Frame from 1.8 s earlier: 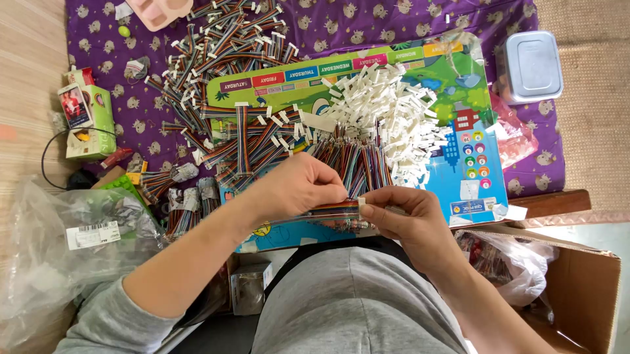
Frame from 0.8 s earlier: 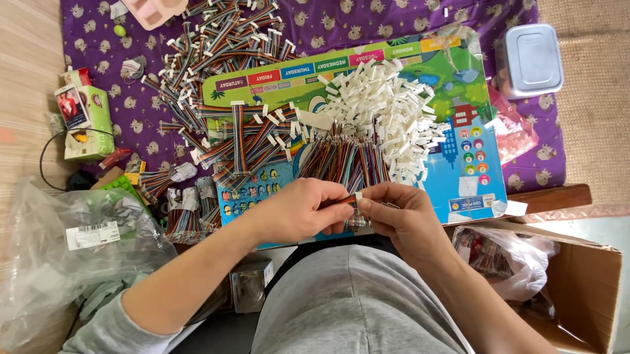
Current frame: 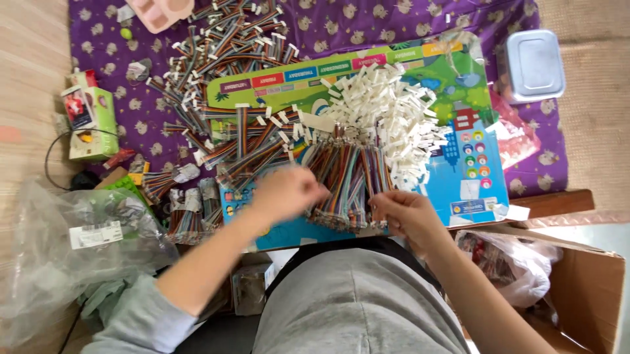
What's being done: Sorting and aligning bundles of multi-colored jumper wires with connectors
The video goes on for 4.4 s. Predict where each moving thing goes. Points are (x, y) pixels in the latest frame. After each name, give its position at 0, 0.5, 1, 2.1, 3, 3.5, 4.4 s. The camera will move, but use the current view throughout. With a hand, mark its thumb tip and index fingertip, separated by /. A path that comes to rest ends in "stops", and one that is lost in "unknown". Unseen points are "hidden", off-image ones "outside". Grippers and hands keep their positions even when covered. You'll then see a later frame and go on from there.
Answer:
multicolored ribbon cable: (377, 177) (355, 165) (332, 184) (337, 219) (314, 211) (309, 215) (305, 220)
white plastic connector: hidden hidden hidden hidden (382, 184) (358, 191) (366, 202)
handful of white connectors: hidden hidden hidden hidden (394, 203) (391, 210) (402, 221)
left hand: (324, 195)/(316, 196) (359, 207)/(363, 198) (328, 139)/(339, 142) (362, 197)/(370, 191) (344, 182)/(350, 189) (346, 204)/(350, 210) (354, 210)/(351, 219)
right hand: (377, 197)/(373, 201) (356, 208)/(353, 220) (348, 238)/(357, 250) (356, 170)/(349, 172) (387, 177)/(370, 163) (369, 182)/(362, 177) (374, 209)/(365, 199)

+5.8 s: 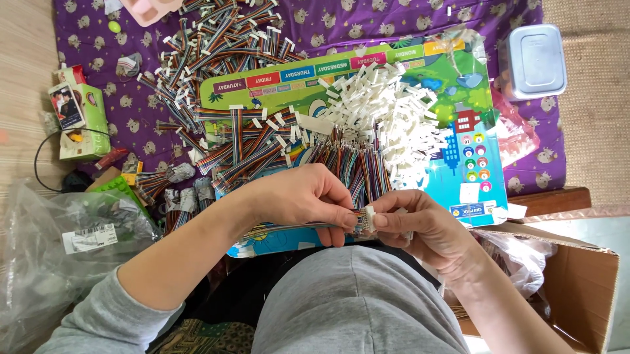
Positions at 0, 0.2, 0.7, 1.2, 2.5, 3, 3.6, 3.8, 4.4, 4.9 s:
multicolored ribbon cable: (305, 225) (304, 220) (301, 220) (299, 222) (304, 231) (307, 229) (281, 191) (243, 177) stops
multicolored ribbon cable: hidden hidden hidden hidden hidden hidden hidden (383, 185) (357, 187) (362, 193)
white plastic connector: (370, 215) (365, 211) (361, 207) (358, 212) (369, 212) (363, 211) (329, 172) hidden hidden hidden
handful of white connectors: (406, 228) (403, 210) (398, 212) (397, 214) (404, 216) (399, 218) hidden hidden hidden hidden
left hand: (352, 223)/(354, 233) (349, 218)/(352, 229) (353, 218)/(348, 233) (344, 219)/(345, 234) (348, 221)/(345, 243) (354, 218)/(344, 240) (323, 189)/(325, 188) (298, 168)/(294, 148) (361, 238)/(359, 215) (345, 184)/(360, 189)
right hand: (375, 225)/(368, 212) (369, 219)/(365, 208) (360, 214)/(359, 207) (360, 219)/(358, 212) (367, 224)/(365, 216) (363, 219)/(362, 213) (360, 196)/(357, 197) (402, 180)/(384, 191) (368, 209)/(359, 221) (386, 235)/(402, 251)

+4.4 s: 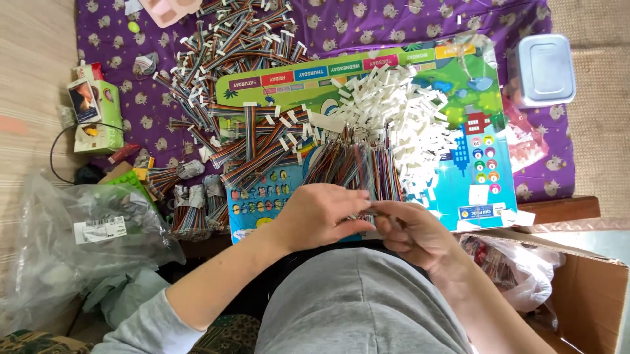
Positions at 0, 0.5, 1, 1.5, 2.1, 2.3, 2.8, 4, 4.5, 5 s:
multicolored ribbon cable: (368, 179) (373, 185) (376, 204) (454, 149) (425, 130) (412, 139) (355, 145) (365, 160) (381, 201) (378, 215)
left hand: (372, 227)/(371, 206) (358, 174)/(371, 182) (357, 171)/(377, 179) (339, 167)/(346, 173) (340, 168)/(335, 166) (358, 160)/(359, 159) (374, 158)/(383, 155) (368, 135)/(381, 143) (399, 166)/(395, 184) (402, 181)/(398, 199)
right hand: (378, 203)/(369, 214) (396, 226)/(413, 242) (400, 240)/(421, 249) (444, 197)/(436, 187) (406, 162)/(405, 163) (411, 170)/(407, 170) (375, 193)/(374, 201) (386, 211)/(388, 219) (404, 157)/(391, 155) (388, 171)/(383, 163)

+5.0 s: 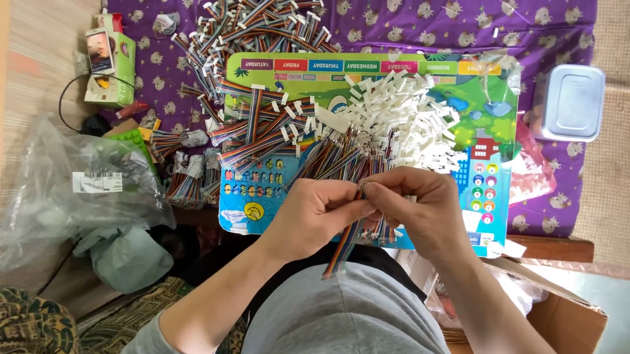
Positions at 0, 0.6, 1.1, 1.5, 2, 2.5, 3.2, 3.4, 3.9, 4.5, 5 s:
multicolored ribbon cable: (348, 234) (323, 240) (334, 237) (338, 227) (302, 208) (275, 221) (294, 228) (291, 228) (282, 223) (272, 219) (278, 217)
white plastic connector: hidden hidden hidden hidden hidden (367, 192) (363, 214) (360, 213) (362, 214) (355, 213) (356, 212)
left hand: (377, 206)/(369, 223) (367, 205)/(362, 217) (371, 204)/(376, 211) (376, 197)/(380, 204) (354, 180)/(365, 182) (341, 213)/(345, 220) (350, 226)/(355, 230) (350, 227)/(354, 232) (342, 227)/(342, 232) stops
right hand: (369, 191)/(366, 182) (362, 176)/(354, 179) (383, 167)/(364, 174) (375, 166)/(364, 169) (364, 159)/(350, 166) (370, 200)/(361, 180) (362, 219)/(357, 205) (361, 224)/(355, 213) (366, 224)/(359, 212) (357, 221)/(351, 210) (356, 217)/(352, 210)

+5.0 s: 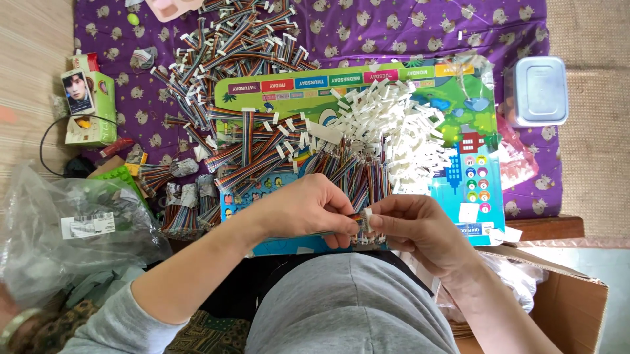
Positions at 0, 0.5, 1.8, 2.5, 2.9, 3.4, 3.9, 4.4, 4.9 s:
multicolored ribbon cable: (307, 231) (310, 227) (281, 182) (254, 174) stops
multicolored ribbon cable: hidden hidden hidden hidden (379, 191) (378, 160) (403, 165) (364, 178) (351, 185)
white plastic connector: (368, 217) (368, 213) (325, 164) hidden hidden hidden hidden hidden hidden
handful of white connectors: hidden hidden hidden hidden hidden (391, 225) (406, 228) hidden hidden
left hand: (357, 232)/(356, 238) (354, 224)/(358, 238) (315, 183)/(318, 189) (344, 190)/(335, 189) (373, 163)/(373, 161) (384, 179)/(388, 169) (383, 208)/(388, 203) (383, 179)/(390, 186) (339, 130)/(353, 132)
right hand: (370, 223)/(364, 216) (368, 220)/(366, 213) (371, 190)/(365, 187) (381, 196)/(374, 201) (370, 202)/(377, 202) (387, 182)/(355, 200) (394, 202)/(386, 226) (365, 234)/(368, 265) (360, 239)/(377, 272)

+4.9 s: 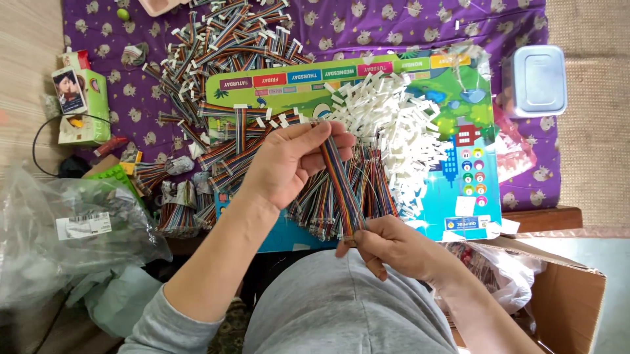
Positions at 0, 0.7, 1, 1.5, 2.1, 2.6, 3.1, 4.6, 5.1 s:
multicolored ribbon cable: (340, 182) (332, 226) (336, 229) (333, 237) (330, 229) (322, 234) (325, 240) (306, 230) (306, 227)
handful of white connectors: hidden hidden hidden hidden hidden (383, 221) (391, 221) hidden (401, 219)
left hand: (326, 125)/(341, 128) (366, 201)/(367, 202) (367, 205)/(368, 205) (374, 210)/(372, 213) (370, 204)/(375, 207) (367, 222)/(367, 227) (370, 224)/(372, 229) (357, 232)/(358, 235) (353, 225)/(354, 235)
right hand: (350, 236)/(368, 269) (370, 174)/(363, 181) (379, 177)/(367, 191) (371, 180)/(359, 193) (370, 178)/(357, 191) (379, 212)/(372, 185) (382, 201)/(371, 193) (379, 222)/(369, 215) (367, 219)/(367, 214)

